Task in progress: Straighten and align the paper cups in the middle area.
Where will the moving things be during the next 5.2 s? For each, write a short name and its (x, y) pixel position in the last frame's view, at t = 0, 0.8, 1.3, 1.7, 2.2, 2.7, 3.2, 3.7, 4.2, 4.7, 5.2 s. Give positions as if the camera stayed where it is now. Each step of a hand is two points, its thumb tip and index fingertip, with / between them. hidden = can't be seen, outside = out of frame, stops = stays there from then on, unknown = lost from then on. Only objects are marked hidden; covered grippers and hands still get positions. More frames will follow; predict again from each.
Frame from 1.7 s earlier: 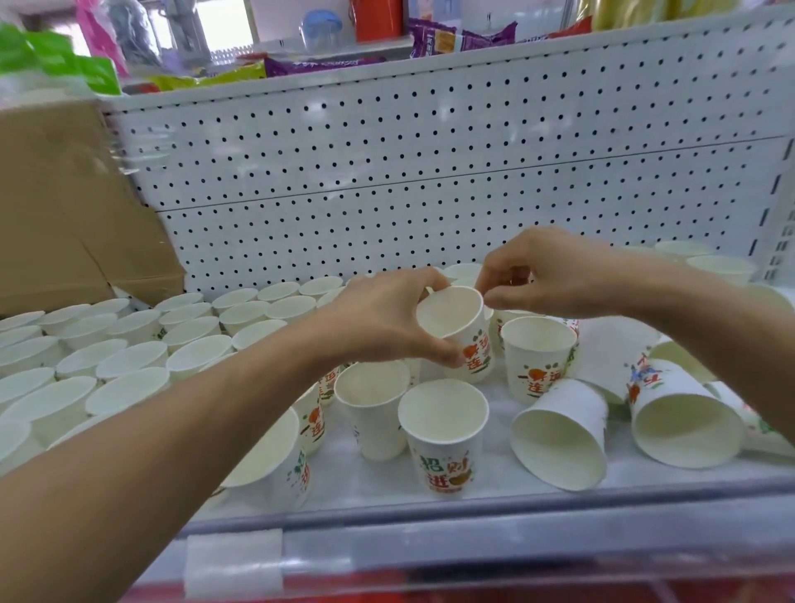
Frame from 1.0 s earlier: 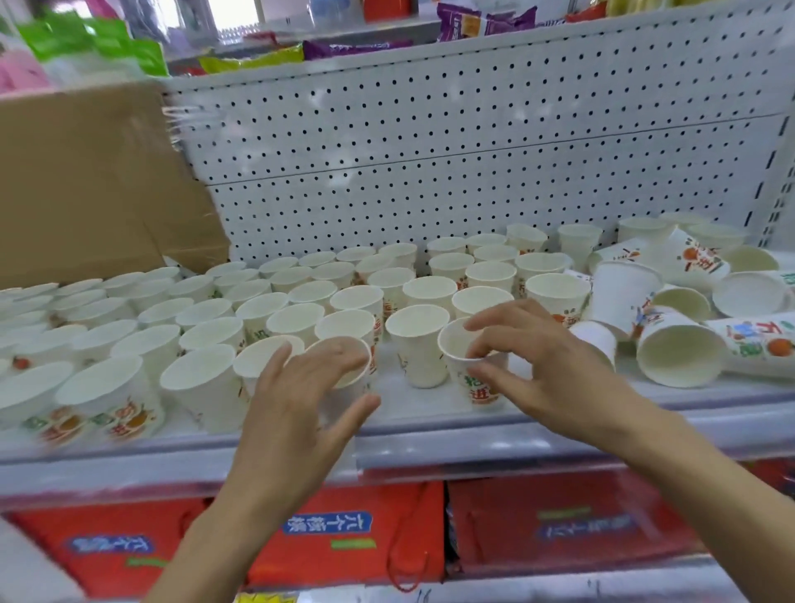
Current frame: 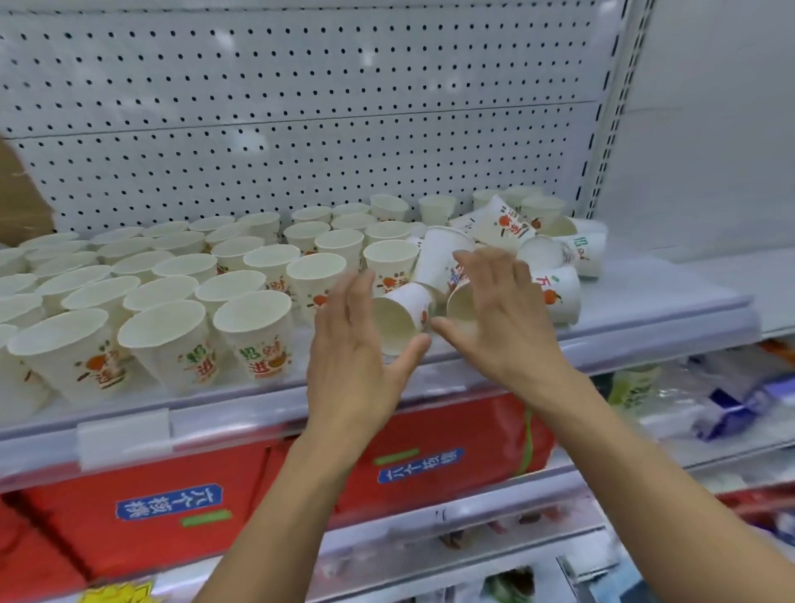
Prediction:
paper cup with orange fruit print: (400, 317) (393, 314) (371, 308) stops
paper cup with red and blue lettering: (470, 302) (455, 303) (465, 298) (489, 289) (470, 288) (456, 297) stops
paper cup with orange fruit print: (553, 295) (553, 295) (553, 295) (553, 295) (553, 280) (602, 269) (617, 265) stops
paper cup with red and orange print: (499, 226) (499, 226) (499, 226) (499, 226) (499, 226) (525, 239) (526, 218) (524, 230) stops
paper cup with red and blue lettering: hidden hidden hidden hidden hidden (583, 215) (583, 215) (570, 228) (573, 218) (575, 210) (579, 198)
paper cup with green and red lettering: (581, 252) (581, 252) (581, 252) (581, 252) (581, 252) (581, 252) (581, 252) (581, 252) (581, 252) (581, 252) (568, 239)
left hand: (427, 333)/(370, 269) (416, 322)/(370, 274) (397, 305)/(372, 252) (505, 267)/(469, 215) (498, 292)/(469, 244) (540, 227)/(505, 212) (524, 202)/(525, 201) (530, 212)/(527, 208) (485, 217)/(480, 198) (486, 233)/(481, 205) (504, 220)/(485, 182)
right hand: (433, 322)/(461, 259) (468, 283)/(462, 276) (461, 255)/(442, 258) (543, 251)/(534, 228) (553, 296)/(563, 245) (590, 264)/(583, 226) (594, 216)/(592, 202) (557, 221)/(575, 223) (586, 193)/(582, 200) (566, 182)/(582, 192) (570, 250)/(555, 250)

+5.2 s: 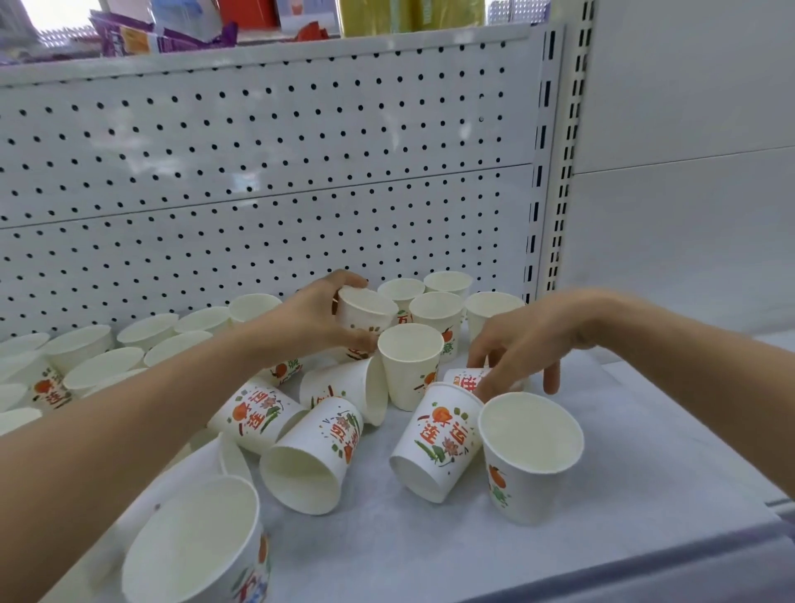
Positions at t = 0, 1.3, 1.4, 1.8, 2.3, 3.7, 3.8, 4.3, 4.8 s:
paper cup with red lettering and leaves: (257, 414) (257, 414) (257, 414) (257, 414) (257, 414) (257, 414) (257, 414) (257, 414) (243, 421)
paper cup with red lettering: (345, 388) (345, 388) (345, 388) (345, 388) (345, 388) (316, 373) (312, 373) (307, 355) (306, 349)
paper cup with green and red lettering: (472, 380) (493, 378) stops
paper cup with red print: (364, 320) (189, 395) stops
paper cup with orange fruit print: hidden (273, 359) (273, 359) (283, 357) (279, 311) (268, 332) (270, 334) (264, 343) (246, 353)
left hand: (385, 345)/(370, 283) (270, 347)/(268, 312) (283, 357)/(265, 322) (290, 374)/(262, 345) (289, 330)/(275, 282) (282, 353)/(272, 292) (286, 354)/(275, 293) (283, 357)/(280, 288) (250, 438)/(275, 362)
right hand: (473, 401)/(466, 385) (340, 378)/(325, 330) (338, 405)/(326, 341) (354, 426)/(341, 353) (328, 386)/(350, 328) (318, 340)/(343, 328) (322, 346)/(340, 333) (314, 340)/(309, 338) (346, 491)/(256, 452)

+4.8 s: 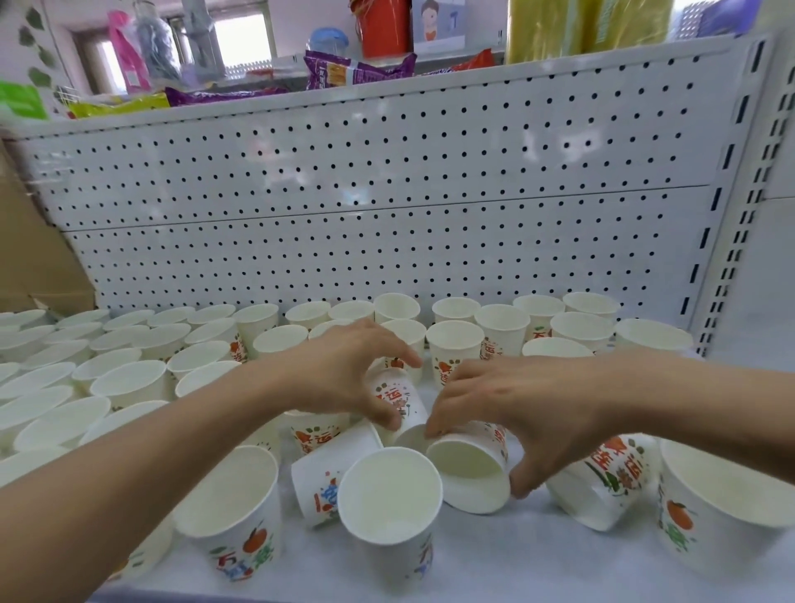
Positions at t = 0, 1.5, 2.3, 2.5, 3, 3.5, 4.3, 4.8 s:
paper cup with red and blue lettering: (391, 512) (391, 512) (433, 505) (482, 465) (462, 444) stops
paper cup with orange fruit print: (718, 504) (718, 504) (718, 504) (727, 504) (756, 493) (785, 483) stops
paper cup with red and blue lettering: (332, 472) (332, 472) (332, 472) (332, 472) (350, 475) (367, 478) (407, 504) (407, 504)
paper cup with red lettering and leaves: (602, 479) (602, 479) (602, 479) (602, 479) (602, 479) (569, 457) (568, 471) (568, 471)
paper cup with red lettering: (470, 463) (502, 399) stops
paper cup with red lettering and leaves: (397, 404) (426, 394) stops
left hand: (408, 421)/(429, 357) (437, 408)/(458, 330) (509, 545)/(501, 445) (537, 466)/(525, 385) (374, 508)/(366, 426) (385, 493)/(381, 419) (482, 527)/(423, 390) (595, 355)/(595, 318)
right hand: (503, 490)/(420, 434) (496, 426)/(464, 338) (626, 500)/(625, 378) (674, 476)/(671, 395) (594, 464)/(617, 370) (600, 453)/(574, 387) (657, 434)/(628, 395) (649, 320)/(633, 307)

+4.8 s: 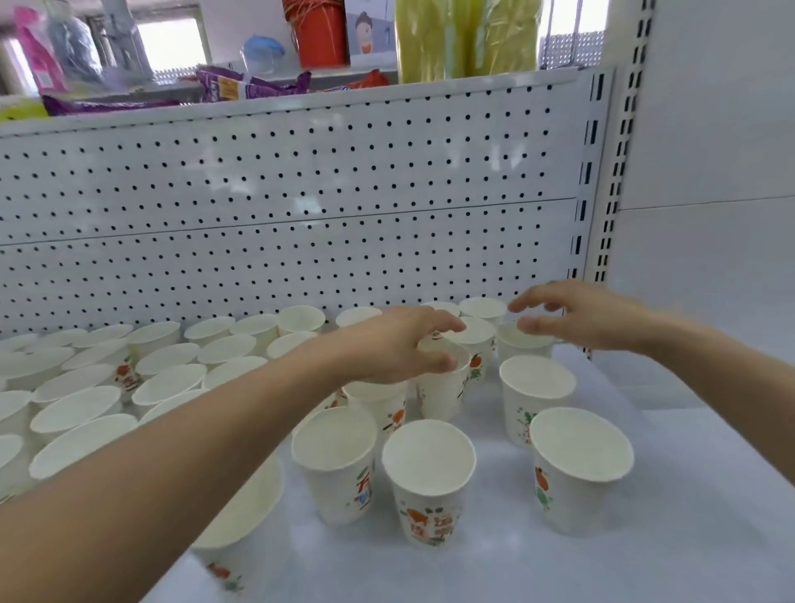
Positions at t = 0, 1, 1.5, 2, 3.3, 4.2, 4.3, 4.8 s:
paper cup with red and orange print: (443, 377) (443, 377) (443, 377) (443, 377) (443, 377) (459, 355) stops
paper cup with orange fruit print: (440, 311) (440, 311) (451, 324) (454, 314) stops
left hand: (460, 359)/(467, 323) (449, 287)/(447, 292) (455, 323)/(461, 316) (373, 310)/(372, 313) (445, 344)/(457, 325) (479, 360)/(460, 313) (481, 358)/(460, 313) (479, 351)/(457, 311)
right hand: (516, 322)/(507, 311) (491, 306)/(479, 295) (498, 319)/(494, 318) (410, 313)/(410, 308) (482, 334)/(470, 312) (503, 347)/(506, 308) (498, 345)/(507, 306) (493, 340)/(507, 305)

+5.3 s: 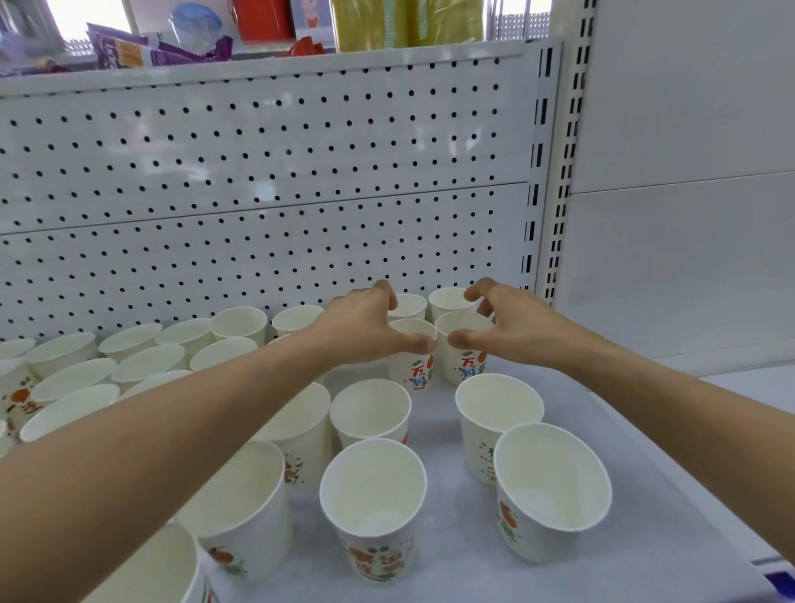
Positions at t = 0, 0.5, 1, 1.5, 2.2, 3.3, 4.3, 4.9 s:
paper cup with red and blue lettering: (236, 507) (236, 507) (236, 507) (236, 507) (236, 507) (236, 507) (236, 507) (271, 470)
paper cup with orange fruit print: (548, 491) (548, 491) (548, 491) (548, 491) (548, 491) (541, 465) (527, 424) (527, 424)
paper cup with red lettering and leaves: (374, 506) (374, 506) (374, 506) (374, 506) (374, 506) (447, 471) (441, 446) (441, 446)
paper cup with red lettering: (371, 416) (371, 416) (377, 403) (420, 399) (418, 387) stops
paper cup with green and red lettering: (497, 423) (497, 423) (498, 392) (492, 384) stops
left hand: (437, 342)/(395, 305) (444, 413)/(413, 350) (413, 429)/(393, 356) (436, 431)/(429, 342) (453, 394)/(419, 332) (499, 479)/(437, 387) (454, 532)/(396, 440) outside/(83, 553)
right hand: (445, 336)/(463, 292) (456, 391)/(456, 349) (461, 399)/(466, 341) (466, 381)/(480, 321) (491, 367)/(484, 328) (520, 475)/(518, 370) (487, 459)/(492, 389) (256, 557)/(258, 537)

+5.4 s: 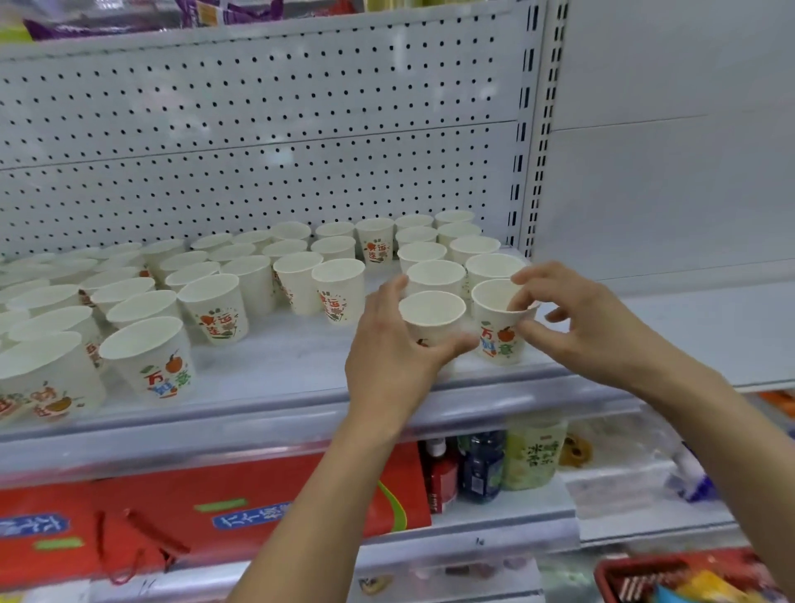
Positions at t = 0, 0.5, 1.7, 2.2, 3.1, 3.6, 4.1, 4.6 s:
paper cup with red and blue lettering: (434, 326) (443, 327) (456, 323) (456, 323) hidden hidden hidden hidden
paper cup with red lettering: (334, 250) (334, 250) (334, 250) (334, 250) (328, 280) stops
paper cup with green and red lettering: (335, 231) (335, 231) (335, 231) (335, 231) (335, 231) (330, 239) (329, 249) (329, 249)
paper cup with orange fruit print: hidden hidden hidden hidden (285, 262) (296, 278) stops
paper cup with red print: hidden hidden hidden hidden hidden (235, 220) (257, 239) (253, 245)
left hand: (486, 338)/(412, 271) (464, 360)/(414, 283) (485, 354)/(407, 277) (301, 263)/(307, 232) (277, 237)/(290, 238) (273, 277)/(290, 276) (256, 240)/(257, 247) (248, 249)/(261, 243)
right hand: (516, 322)/(512, 318) (483, 326)/(521, 253) (520, 300)/(540, 237) (386, 219)/(372, 214) (325, 258)/(316, 264) (323, 224)/(318, 227) (291, 240)/(299, 236) (296, 238)/(272, 231)

